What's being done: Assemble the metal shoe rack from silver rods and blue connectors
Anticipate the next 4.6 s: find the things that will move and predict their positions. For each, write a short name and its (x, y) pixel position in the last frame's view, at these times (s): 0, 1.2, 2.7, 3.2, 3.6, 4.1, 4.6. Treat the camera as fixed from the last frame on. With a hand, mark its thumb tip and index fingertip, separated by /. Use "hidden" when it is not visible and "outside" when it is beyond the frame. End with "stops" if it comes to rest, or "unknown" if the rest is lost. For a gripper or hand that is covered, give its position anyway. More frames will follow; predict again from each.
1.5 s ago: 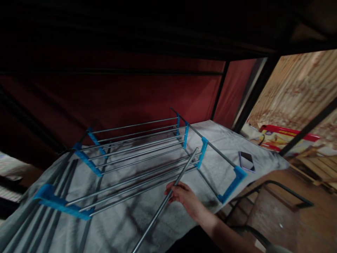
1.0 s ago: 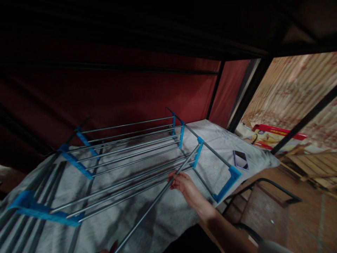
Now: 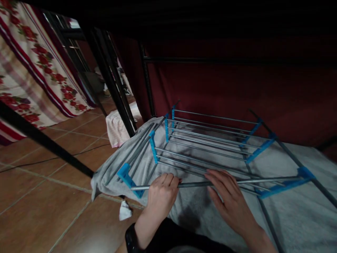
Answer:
silver metal rod: (205, 184) (208, 163) (213, 154) stops
left hand: (174, 182)/(176, 187) (126, 158)/(128, 153) unknown
right hand: (211, 191)/(204, 179) (198, 163)/(195, 159) (199, 155)/(195, 151) stops

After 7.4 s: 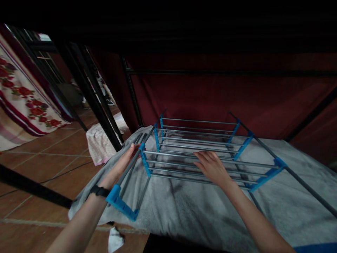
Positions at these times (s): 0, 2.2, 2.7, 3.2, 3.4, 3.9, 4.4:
left hand: (135, 145)/(143, 147) (139, 157)/(137, 161) (118, 174)/(118, 172) (117, 205)/(120, 201) (117, 202)/(118, 197) unknown
right hand: (196, 163)/(194, 156) (278, 163)/(278, 164) (244, 177)/(243, 161) (206, 208)/(200, 201) (207, 209)/(202, 203) (205, 214)/(199, 206) (207, 214)/(197, 204)

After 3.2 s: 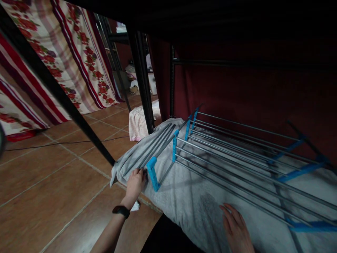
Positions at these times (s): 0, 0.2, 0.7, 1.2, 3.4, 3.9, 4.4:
silver metal rod: hidden hidden hidden (149, 153) (226, 239) (221, 235) (216, 216)
right hand: (225, 219)/(219, 209) (226, 220)/(220, 212) (221, 224)/(214, 213) (223, 225)/(213, 210) outside outside (265, 250)/(262, 249)

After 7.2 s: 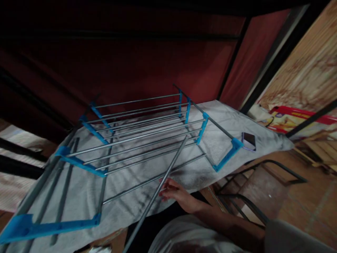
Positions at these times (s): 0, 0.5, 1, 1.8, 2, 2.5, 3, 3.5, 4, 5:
silver metal rod: (156, 195) (162, 200) (163, 196) (165, 193) (165, 193) (165, 193) (165, 193) (165, 193) stops
right hand: (163, 194)/(160, 184) (185, 183)/(182, 185) (186, 188)/(183, 187) (221, 175)/(216, 169) (220, 176)/(216, 169) (220, 174)/(215, 169) (220, 174)/(215, 170) (220, 174)/(217, 172) (220, 176)/(217, 174) (208, 189)/(206, 184)

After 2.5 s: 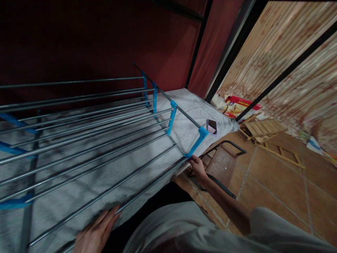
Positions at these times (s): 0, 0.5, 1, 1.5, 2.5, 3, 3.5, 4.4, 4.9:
silver metal rod: (134, 197) (134, 197) (134, 197) (135, 198) (138, 197) (140, 197) (145, 192) stops
metal shoe rack with blue connectors: (102, 137) (102, 137) (102, 137) (102, 137) (102, 137) (102, 137) (107, 144) (105, 144) (104, 145)
left hand: (107, 222)/(119, 213) (110, 221)/(120, 210) (107, 223)/(121, 211) (113, 219)/(120, 209) (121, 215)/(125, 209) (105, 230)/(103, 222) outside outside outside
right hand: (190, 162)/(186, 158) (190, 162)/(186, 159) (190, 162)/(187, 161) (190, 164)/(188, 162) (180, 180)/(178, 175) (144, 198)/(137, 198) (146, 196)/(140, 197) stops

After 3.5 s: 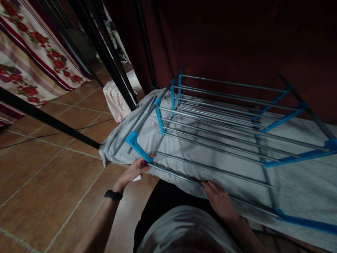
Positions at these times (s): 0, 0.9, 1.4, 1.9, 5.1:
silver metal rod: (206, 186) (206, 185) (206, 186) (206, 185) (191, 174)
metal shoe rack with blue connectors: (217, 131) (215, 131) (214, 131) hidden (204, 127)
right hand: (206, 190)/(200, 185) (208, 190)/(202, 183) (208, 190)/(201, 184) (208, 190)/(200, 183) (282, 195)/(274, 188)

